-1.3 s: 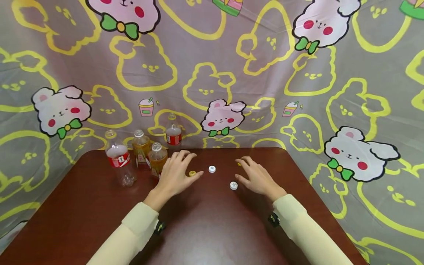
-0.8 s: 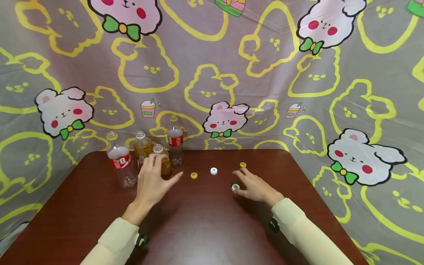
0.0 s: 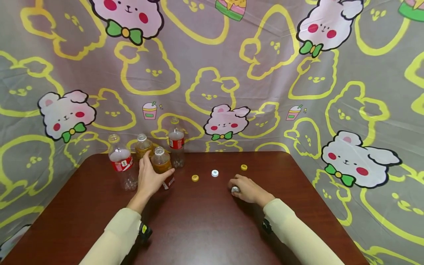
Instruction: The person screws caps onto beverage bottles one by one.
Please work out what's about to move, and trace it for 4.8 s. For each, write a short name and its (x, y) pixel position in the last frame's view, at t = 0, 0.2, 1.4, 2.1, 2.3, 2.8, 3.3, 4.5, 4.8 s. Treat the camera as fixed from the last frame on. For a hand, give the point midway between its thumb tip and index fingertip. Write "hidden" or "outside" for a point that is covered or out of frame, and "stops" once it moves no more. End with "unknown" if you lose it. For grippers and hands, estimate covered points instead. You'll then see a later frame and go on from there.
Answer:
amber tea bottle: (163, 167) (163, 167) (169, 170) (185, 182) (186, 185) (188, 190) stops
white bottle cap: (235, 190) (235, 190) (236, 171) (226, 175) (222, 178) (214, 183) (213, 186) stops
left hand: (161, 160) (162, 160) (173, 165) (189, 179) (193, 183) (198, 189) (200, 191) stops
right hand: (231, 192) (231, 192) (233, 174) (224, 177) (220, 181) (213, 185) (212, 189) (212, 186) (211, 191)

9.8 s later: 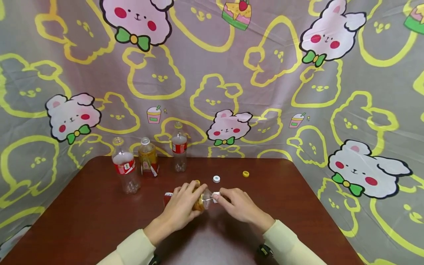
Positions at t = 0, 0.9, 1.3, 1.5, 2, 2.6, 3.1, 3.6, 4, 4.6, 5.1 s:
amber tea bottle: (192, 199) (190, 198) (181, 190) (171, 185) (142, 183) (107, 184) (98, 184) (98, 188) stops
white bottle cap: (216, 197) (214, 195) (195, 180) (183, 174) (141, 167) (99, 167) (89, 166) (87, 170) stops
left hand: (205, 200) (202, 198) (187, 189) (178, 183) (144, 177) (106, 176) (94, 176) (93, 179) (93, 170) (125, 158) (124, 157)
right hand: (216, 200) (215, 196) (229, 183) (235, 177) (240, 168) (242, 173) (240, 177) (243, 178) (244, 178) (244, 174) (243, 171)

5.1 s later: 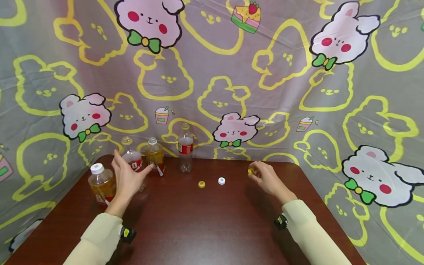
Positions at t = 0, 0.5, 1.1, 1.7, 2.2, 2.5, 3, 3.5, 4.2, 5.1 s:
clear bottle with red label: (134, 165) (136, 164) (150, 167) (177, 179) (181, 185) (184, 189) (189, 197) stops
yellow bottle cap: (250, 172) (247, 175) (245, 176) (241, 180) (237, 183) (231, 186) (225, 192) (224, 194) stops
left hand: (132, 157) (133, 157) (149, 161) (178, 176) (186, 182) (191, 188) (199, 195) stops
right hand: (249, 173) (246, 177) (242, 179) (240, 183) (235, 186) (229, 188) (223, 195) (222, 197) (225, 195) (224, 200)

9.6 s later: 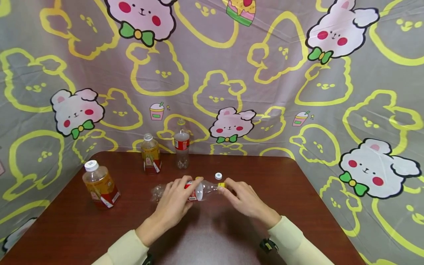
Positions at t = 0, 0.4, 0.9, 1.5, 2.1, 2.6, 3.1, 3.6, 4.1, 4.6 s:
clear bottle with red label: (188, 191) (186, 195) (187, 197) (187, 193) (187, 193) (187, 191) (175, 173) (148, 159) (133, 153) (127, 152)
yellow bottle cap: (221, 185) (220, 192) (220, 195) (221, 192) (220, 191) (220, 191) (192, 158) (151, 133) (126, 127) (121, 129)
left hand: (199, 192) (197, 195) (198, 197) (198, 193) (197, 194) (197, 191) (180, 172) (150, 151) (131, 145) (124, 145)
right hand: (221, 194) (218, 197) (218, 201) (220, 196) (219, 197) (220, 194) (227, 187) (228, 176) (221, 171) (215, 178)

